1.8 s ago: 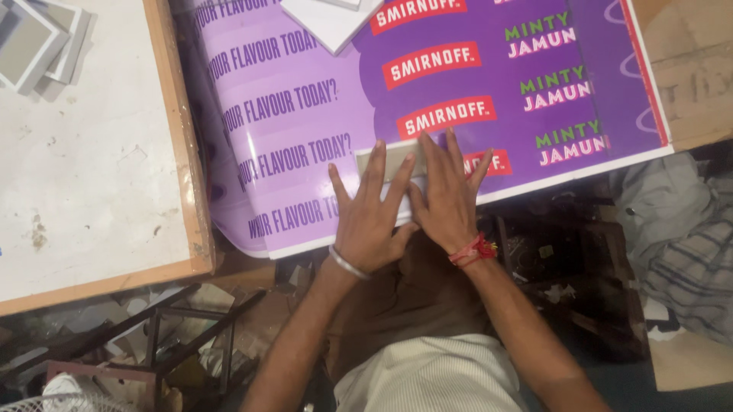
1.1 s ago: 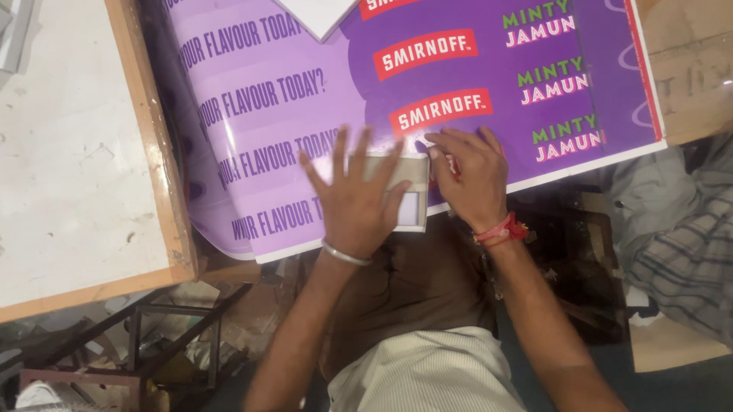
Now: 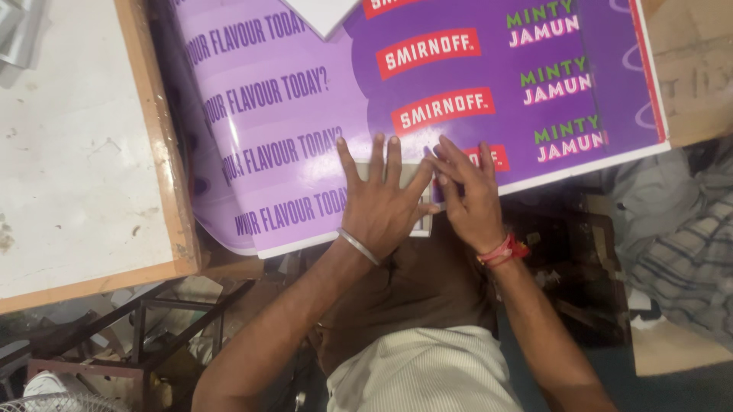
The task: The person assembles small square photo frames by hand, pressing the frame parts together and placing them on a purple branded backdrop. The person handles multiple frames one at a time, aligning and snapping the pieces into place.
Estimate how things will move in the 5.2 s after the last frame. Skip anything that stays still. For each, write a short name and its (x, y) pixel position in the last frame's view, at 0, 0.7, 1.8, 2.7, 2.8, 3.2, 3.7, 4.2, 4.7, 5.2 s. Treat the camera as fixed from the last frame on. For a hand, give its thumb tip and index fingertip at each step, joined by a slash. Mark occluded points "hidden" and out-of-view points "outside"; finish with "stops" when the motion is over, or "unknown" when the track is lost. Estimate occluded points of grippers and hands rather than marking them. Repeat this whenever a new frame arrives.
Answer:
small square white-edged cardboard frame: (392, 198) (386, 199) (379, 200) (375, 195) (375, 196) (377, 203) (374, 207) (376, 204) (379, 205) (349, 106)
left hand: (437, 210)/(425, 158) (420, 250)/(345, 182) (358, 179)/(346, 145) (356, 206)/(326, 158) (349, 174)/(314, 126) (366, 231)/(333, 197) (364, 223)/(340, 195) (372, 217)/(352, 181) (366, 223)/(308, 184) (263, 142)/(264, 133)
right hand: (440, 175)/(442, 138) (439, 186)/(421, 147) (357, 224)/(357, 143) (355, 231)/(350, 147) (353, 229)/(351, 144) (350, 219)/(353, 142) (348, 207)/(354, 142) (353, 208)/(351, 143) (382, 196)/(360, 153) (362, 202)/(330, 98)

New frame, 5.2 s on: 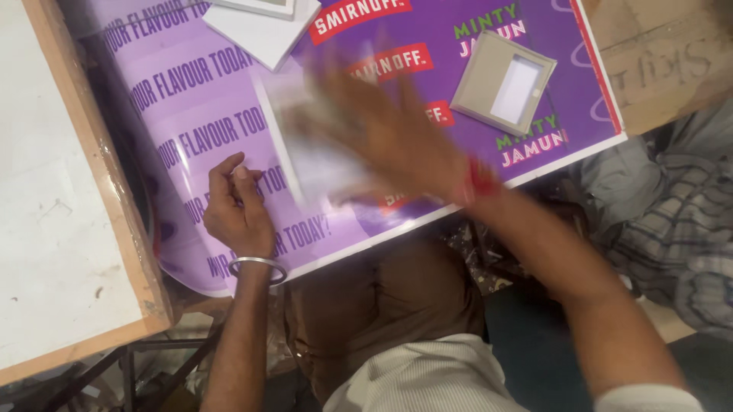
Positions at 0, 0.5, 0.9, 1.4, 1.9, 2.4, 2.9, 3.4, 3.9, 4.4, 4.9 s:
small square white-edged cardboard frame: (315, 132) outside outside hidden hidden hidden hidden hidden hidden hidden hidden
small square white-edged cardboard frame: hidden hidden (353, 174) (342, 208) (352, 202) (347, 197) (352, 199) (349, 199) (356, 198) (348, 198) (354, 192)
left hand: (238, 169)/(238, 159) (253, 160)/(255, 153) (283, 167)/(278, 160) (355, 258)/(286, 196) (324, 233)/(268, 213) (313, 216)/(256, 205) (348, 228)/(310, 210) (340, 224)/(312, 204) (334, 225)/(305, 206) (332, 216)/(296, 161) (350, 206)/(322, 141)

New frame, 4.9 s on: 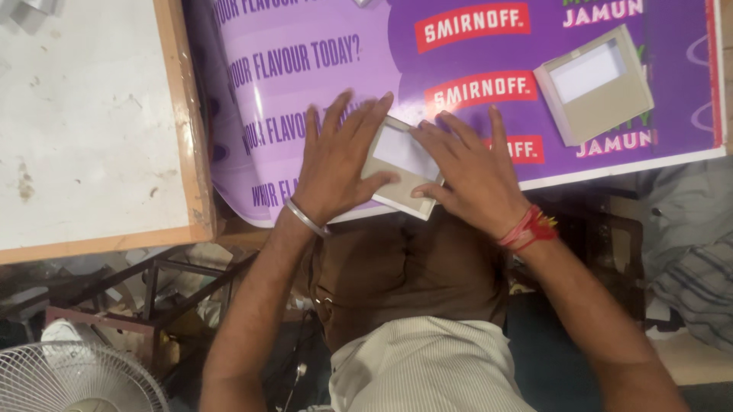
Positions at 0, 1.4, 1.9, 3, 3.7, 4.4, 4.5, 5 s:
small square white-edged cardboard frame: (407, 166) (415, 172) (420, 184) (425, 207) (417, 205) (431, 193) (439, 194) (432, 193)
left hand: (399, 179)/(387, 107) (397, 136)/(400, 115) (390, 146)/(385, 153) (430, 236)/(376, 173) (451, 241)/(383, 176) (474, 252)/(425, 148) (449, 230)/(402, 141) (405, 203)/(393, 147)
right hand: (415, 191)/(417, 132) (425, 127)/(418, 123) (427, 149)/(421, 149) (417, 184)/(419, 155) (407, 239)/(431, 163) (428, 240)/(435, 143) (438, 224)/(445, 134) (455, 191)/(463, 141)

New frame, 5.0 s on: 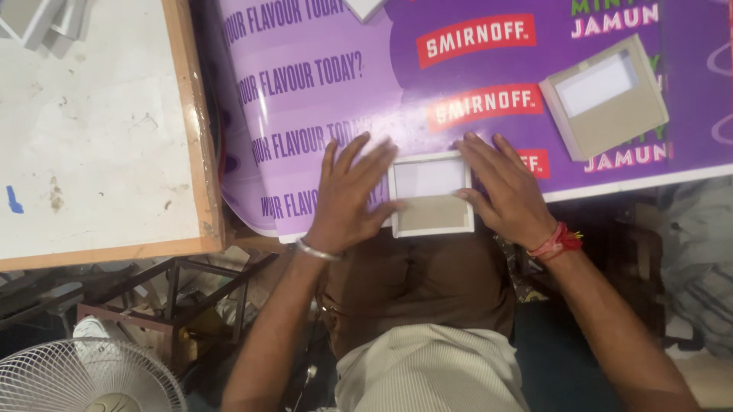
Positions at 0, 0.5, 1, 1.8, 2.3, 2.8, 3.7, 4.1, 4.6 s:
small square white-edged cardboard frame: (431, 195) (430, 189) (432, 182) (426, 196) (421, 199) (417, 196) outside hidden hidden
small square white-edged cardboard frame: (604, 98) (604, 98) (604, 98) (604, 98) (604, 98) (604, 98) (564, 112) (437, 172) (440, 157)
left hand: (404, 205)/(391, 149) (401, 215)/(394, 142) (407, 230)/(388, 147) (391, 143)/(389, 128) (444, 233)/(409, 150) (421, 253)/(405, 152) (456, 234)/(445, 166) (436, 222)/(393, 140) (414, 184)/(380, 134)
right hand: (454, 193)/(461, 143) (450, 175)/(459, 159) (434, 204)/(453, 149) (445, 138)/(443, 126) (426, 220)/(430, 150) (417, 222)/(429, 151) (567, 130)/(610, 96) (438, 223)/(482, 155) (430, 202)/(443, 115)

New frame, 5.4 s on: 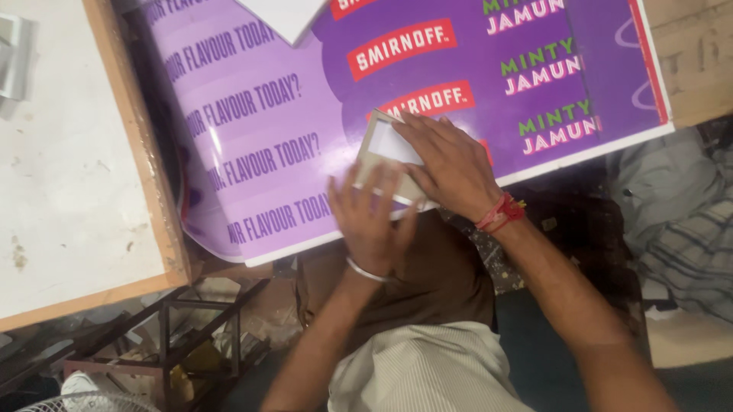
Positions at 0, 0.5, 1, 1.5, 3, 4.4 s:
small square white-edged cardboard frame: (399, 158) (405, 156) (395, 171) (392, 178) (397, 183) (391, 170)
left hand: (408, 194)/(392, 165) (363, 180)/(365, 162) (372, 180)/(332, 120) (397, 182)/(374, 134) (407, 224)/(359, 154) (363, 154)/(356, 132)
right hand: (404, 167)/(400, 121) (404, 170)/(399, 125) (400, 175)/(386, 128) (405, 180)/(393, 142) (417, 196)/(428, 121) (413, 162)/(413, 110)

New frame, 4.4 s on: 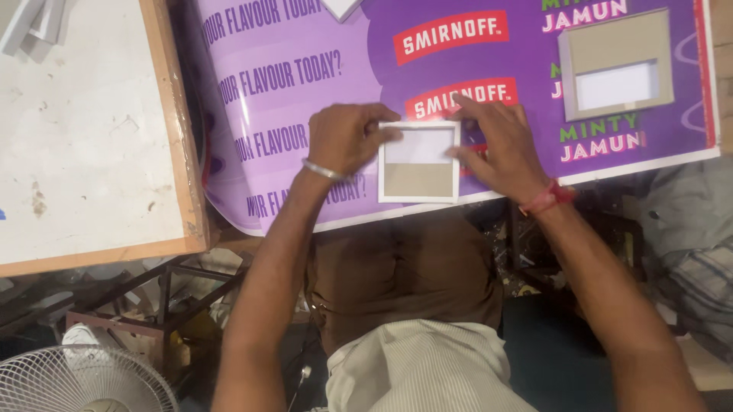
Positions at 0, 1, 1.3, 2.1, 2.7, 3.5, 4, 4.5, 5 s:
small square white-edged cardboard frame: (419, 162) outside outside outside outside hidden hidden hidden hidden
small square white-edged cardboard frame: outside outside outside (423, 170) (407, 179) (397, 182) (398, 177) (399, 180) (393, 177)
left hand: (395, 142)/(391, 119) (432, 128)/(419, 19) (426, 167)/(419, 106) (392, 137)/(394, 127) (426, 201)/(376, 152) (384, 191)/(356, 156) (370, 209)/(332, 191) (378, 205)/(359, 203) (414, 204)/(383, 203)
right hand: (445, 156)/(452, 103) (479, 93)/(494, 62) outside (448, 219)/(406, 132) (430, 209)/(388, 143) (415, 221)/(386, 138) (422, 206)/(375, 152) (423, 194)/(385, 154) (407, 175)/(400, 162)

